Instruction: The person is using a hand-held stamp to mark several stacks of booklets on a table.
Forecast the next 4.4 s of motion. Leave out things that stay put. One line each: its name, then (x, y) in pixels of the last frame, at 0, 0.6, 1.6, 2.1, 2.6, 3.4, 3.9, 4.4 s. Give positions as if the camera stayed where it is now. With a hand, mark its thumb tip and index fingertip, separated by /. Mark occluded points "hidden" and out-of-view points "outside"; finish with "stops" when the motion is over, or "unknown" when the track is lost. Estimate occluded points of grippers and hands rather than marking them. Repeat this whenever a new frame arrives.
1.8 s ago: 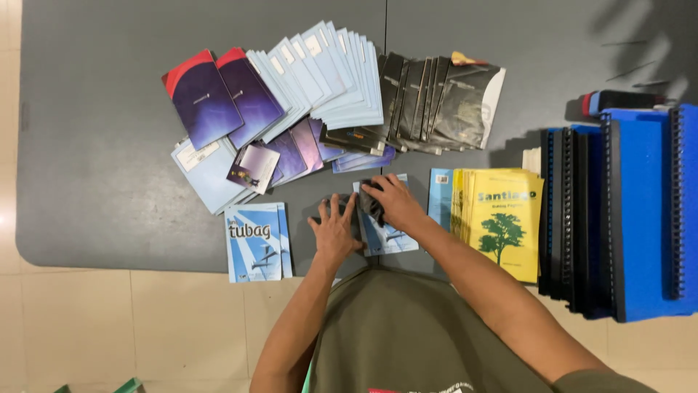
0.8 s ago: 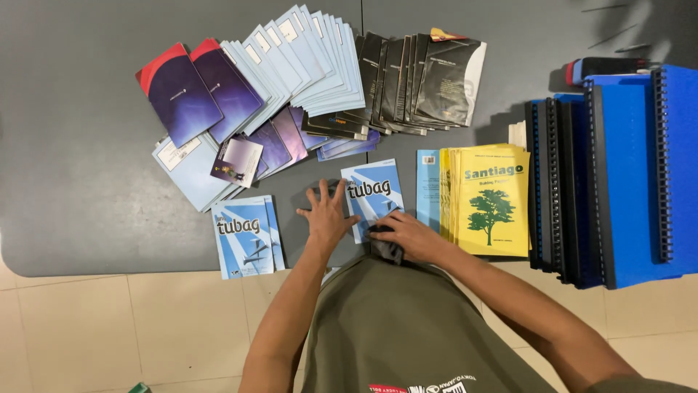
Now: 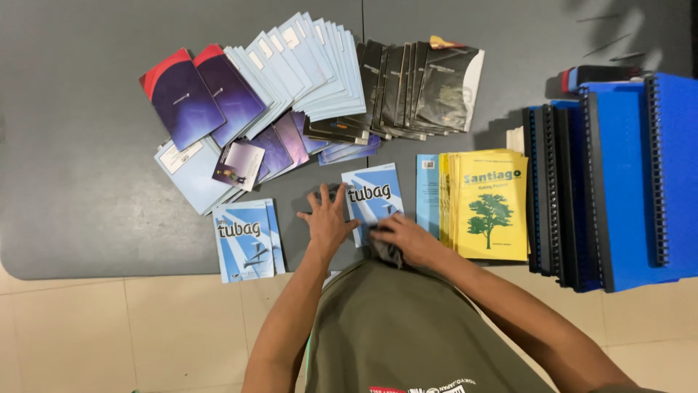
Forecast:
dark gray cloth: (384, 246) (375, 195) (389, 212) (395, 248) (396, 249) (428, 223) (410, 234) (401, 242)
light blue tubag booklet: (374, 204) (375, 205) (372, 205) (372, 212) (374, 214) (382, 209) (386, 215) (380, 209)
left hand: (358, 225)/(344, 184) (357, 225)/(343, 185) (356, 225)/(337, 191) (360, 241)/(341, 208) (371, 234)/(342, 208) (388, 227)/(378, 211) (376, 243)/(366, 214) (375, 243)/(369, 203)
right hand: (404, 244)/(372, 233) (391, 205)/(370, 177) (403, 226)/(385, 197) (405, 252)/(390, 230) (410, 253)/(391, 232) (426, 230)/(428, 205) (417, 241)/(405, 218) (419, 247)/(397, 224)

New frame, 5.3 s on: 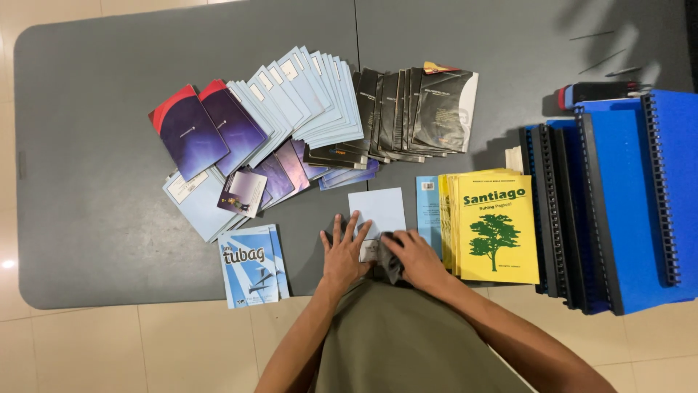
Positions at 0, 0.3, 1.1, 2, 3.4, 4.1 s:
dark gray cloth: (390, 258) (389, 233) (367, 214) (390, 220) (393, 210) (393, 221)
right hand: (409, 266)/(385, 236) (404, 247)/(384, 216) (382, 219)/(354, 198) (405, 233)/(385, 203) (407, 220)/(388, 193) (399, 239)/(399, 202)

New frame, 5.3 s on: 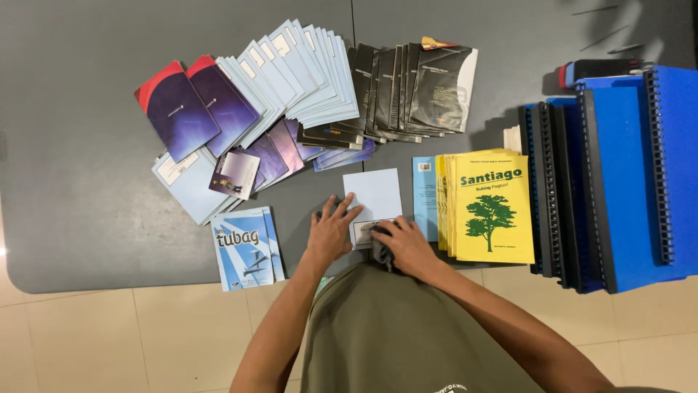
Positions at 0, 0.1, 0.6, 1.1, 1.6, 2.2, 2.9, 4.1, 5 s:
dark gray cloth: (382, 248) (383, 247) (386, 248) (379, 246) (390, 232) (382, 223) (353, 217) (358, 200) (376, 198)
left hand: (347, 248)/(360, 207) (344, 242)/(362, 206) (343, 243)/(362, 205) (346, 243)/(363, 206) (362, 248)/(360, 205) (365, 247)/(340, 196) (361, 246)/(336, 196) (364, 247)/(334, 196) (367, 248)/(335, 196)
right hand: (400, 253)/(375, 234) (402, 250)/(374, 234) (405, 252)/(376, 233) (396, 249)/(370, 234) (409, 244)/(379, 222) (399, 231)/(373, 209) (371, 219)/(345, 203) (369, 208)/(347, 182) (381, 216)/(364, 179)

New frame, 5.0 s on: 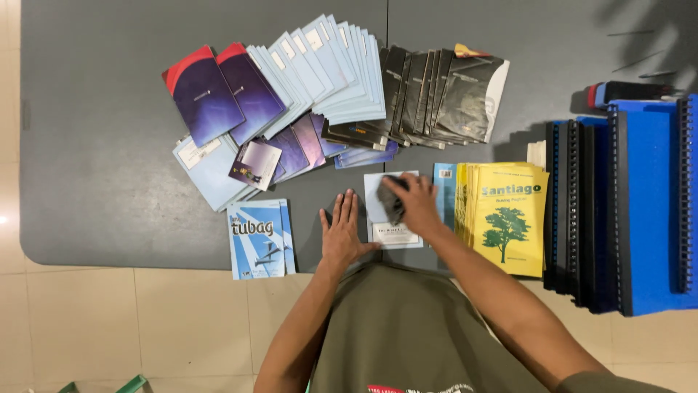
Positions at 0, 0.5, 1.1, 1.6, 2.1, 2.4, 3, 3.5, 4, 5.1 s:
dark gray cloth: (393, 200) (407, 209) (404, 210) (402, 213) (408, 211) (422, 215) (425, 214) (400, 240) (387, 230) (371, 239)
light blue tubag booklet: (394, 210) (394, 212) (377, 212) (363, 219) (345, 212) (277, 236) (285, 236) (336, 222) (348, 218) (345, 219)
stack of light blue tubag booklets: (261, 239) (261, 239) (261, 239) (261, 239) (261, 239) (261, 239) (281, 240) (341, 225) (355, 224) (350, 221)
left hand: (380, 249)/(352, 194) (379, 250)/(352, 195) (382, 263)/(384, 214) (388, 269)/(374, 212) (328, 238)/(323, 212) (265, 242)/(254, 233) (277, 235)/(249, 231) (318, 222)/(312, 212) (331, 222)/(330, 221) (325, 227)/(327, 224)
right hand: (396, 218)/(383, 179) (410, 233)/(399, 190) (411, 221)/(412, 196) (397, 213)/(391, 207) (404, 209)/(396, 207) (418, 212)/(414, 208) (419, 219)/(429, 203) (401, 249)/(393, 214) (387, 242)/(383, 202) (382, 245)/(370, 196)

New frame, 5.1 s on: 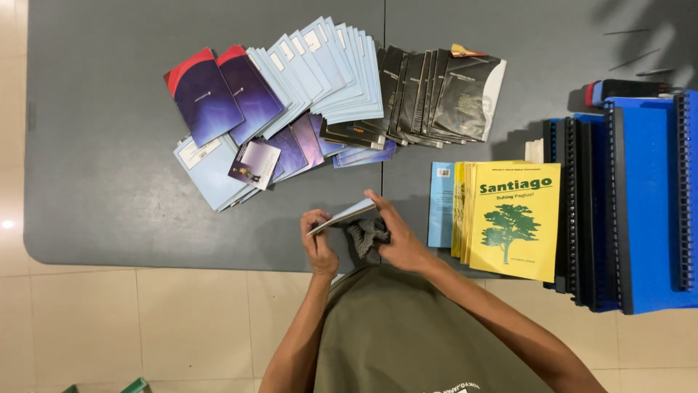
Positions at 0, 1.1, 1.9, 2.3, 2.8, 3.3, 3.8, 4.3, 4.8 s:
dark gray cloth: (369, 237) (368, 223) (373, 238) (397, 234) (411, 235) (372, 247) (339, 245) (339, 248) (350, 214)
light blue tubag booklet: (342, 217) (342, 208) (335, 222) (312, 225) (302, 227) stops
stack of light blue tubag booklets: (342, 217) (342, 205) (337, 222) (313, 225) (302, 227) stops
left hand: (323, 225)/(325, 222) (319, 214)/(309, 203) (319, 217)/(314, 204) (298, 215)/(288, 200) (288, 219)/(275, 207) (289, 212)/(269, 199) (286, 212)/(276, 211) (289, 217)/(270, 208) (300, 265)/(319, 219)
right hand: (379, 243)/(367, 194) (375, 234)/(375, 181) (373, 247)/(366, 201) (396, 241)/(388, 210) (410, 241)/(404, 214) (373, 253)/(358, 218) (340, 249)/(329, 222) (339, 253)/(331, 219) (352, 222)/(336, 178)

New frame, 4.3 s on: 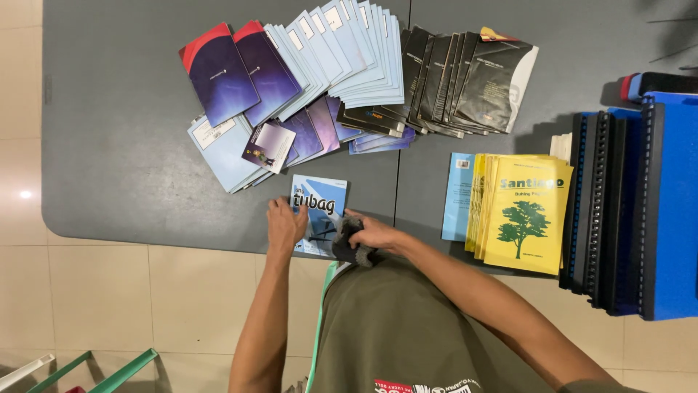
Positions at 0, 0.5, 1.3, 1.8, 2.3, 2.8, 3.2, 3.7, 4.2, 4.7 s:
dark gray cloth: (352, 240) (364, 207) (361, 205) (415, 212) (433, 231) (435, 220) (438, 220) (449, 208) (480, 209) (458, 211)
light blue tubag booklet: (225, 153) (225, 153) (225, 153) (225, 153) (226, 146) (216, 147) (225, 155) (277, 137) (407, 197) (414, 188)
left hand: (303, 207)/(284, 197) (313, 255)/(334, 210) (316, 253)/(342, 222) (256, 197)/(241, 171) (252, 188)/(240, 161) (219, 174)/(215, 168) (212, 158)/(198, 164) (238, 149)/(211, 127) (396, 178)/(409, 151) (399, 222)/(392, 179)
right hand: (352, 245)/(345, 211) (366, 215)/(352, 169) (359, 213)/(345, 176) (415, 221)/(404, 185) (432, 240)/(425, 208) (437, 227)/(426, 196) (440, 226)/(428, 196) (448, 213)/(445, 181) (473, 218)/(475, 188) (453, 216)/(454, 198)

